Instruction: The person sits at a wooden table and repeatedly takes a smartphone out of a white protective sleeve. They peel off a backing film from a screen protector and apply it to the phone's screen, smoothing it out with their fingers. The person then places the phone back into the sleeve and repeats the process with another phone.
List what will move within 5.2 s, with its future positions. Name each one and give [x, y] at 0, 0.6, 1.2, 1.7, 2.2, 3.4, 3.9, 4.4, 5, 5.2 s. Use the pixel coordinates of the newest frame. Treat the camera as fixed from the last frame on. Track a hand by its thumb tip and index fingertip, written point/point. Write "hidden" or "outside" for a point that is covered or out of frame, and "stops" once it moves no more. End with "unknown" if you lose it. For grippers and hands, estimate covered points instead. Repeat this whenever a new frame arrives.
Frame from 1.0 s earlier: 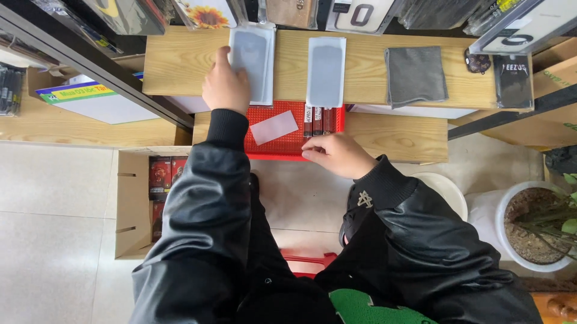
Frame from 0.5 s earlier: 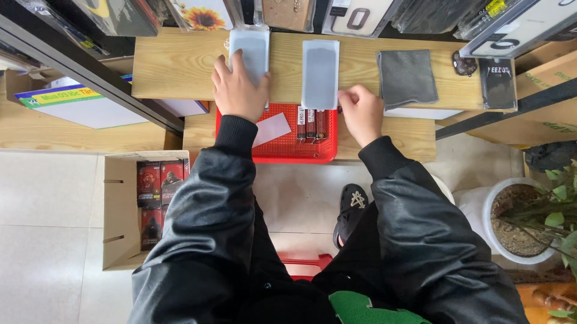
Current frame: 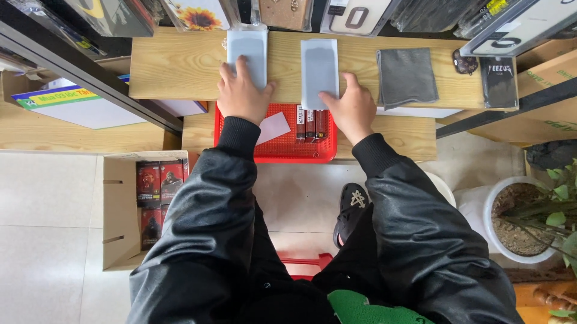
white translucent protective sleeve: [319, 74] [323, 73] [319, 92] [300, 117] [315, 123] [308, 160] [331, 188] stops
black glass screen protector with eagle logo: hidden hidden hidden hidden hidden [309, 143] [331, 169] [331, 178] stops
left hand: [274, 83]/[242, 58] [331, 126]/[334, 102] [297, 88]/[263, 62] [292, 89]/[299, 82] [303, 103]/[314, 79] [289, 129]/[335, 133] [330, 162]/[349, 165] [330, 168]/[354, 172] [335, 171]/[358, 173] [335, 171]/[355, 173]
right hand: [322, 92]/[343, 75] [342, 92]/[344, 83] [338, 107]/[337, 97] [317, 140]/[313, 132] [307, 173]/[310, 177] [325, 203]/[307, 185] [364, 139]/[329, 118] [369, 162]/[327, 124] [371, 153]/[339, 122] [368, 145]/[338, 121]

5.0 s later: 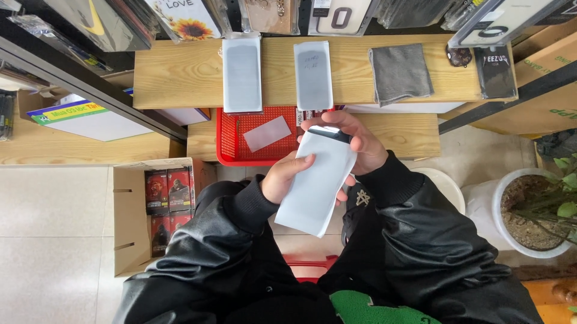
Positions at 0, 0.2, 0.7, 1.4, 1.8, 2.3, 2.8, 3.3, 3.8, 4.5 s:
white translucent protective sleeve: [315, 183] [315, 181] [315, 177] [318, 182] [317, 187] [317, 183] [309, 174] [298, 160] [288, 154] [269, 143]
black glass screen protector with eagle logo: [319, 167] [320, 165] [321, 164] [336, 141] [371, 112] [334, 140] [312, 171] [297, 157] [289, 155] [272, 143]
left hand: [321, 161]/[345, 162] [322, 161]/[343, 163] [322, 155]/[344, 155] [328, 165]/[350, 157] [335, 202]/[348, 176] [311, 135]/[345, 148] [293, 130]/[334, 139] [271, 118]/[315, 119] [258, 110]/[300, 114] [238, 111]/[276, 97]
right hand: [358, 143]/[326, 115] [354, 136]/[325, 114] [342, 126]/[345, 132] [362, 112]/[336, 99] [418, 73]/[378, 64] [377, 92]/[335, 85] [342, 112]/[310, 110] [321, 141]/[305, 107] [299, 175]/[276, 137] [291, 219]/[259, 190]

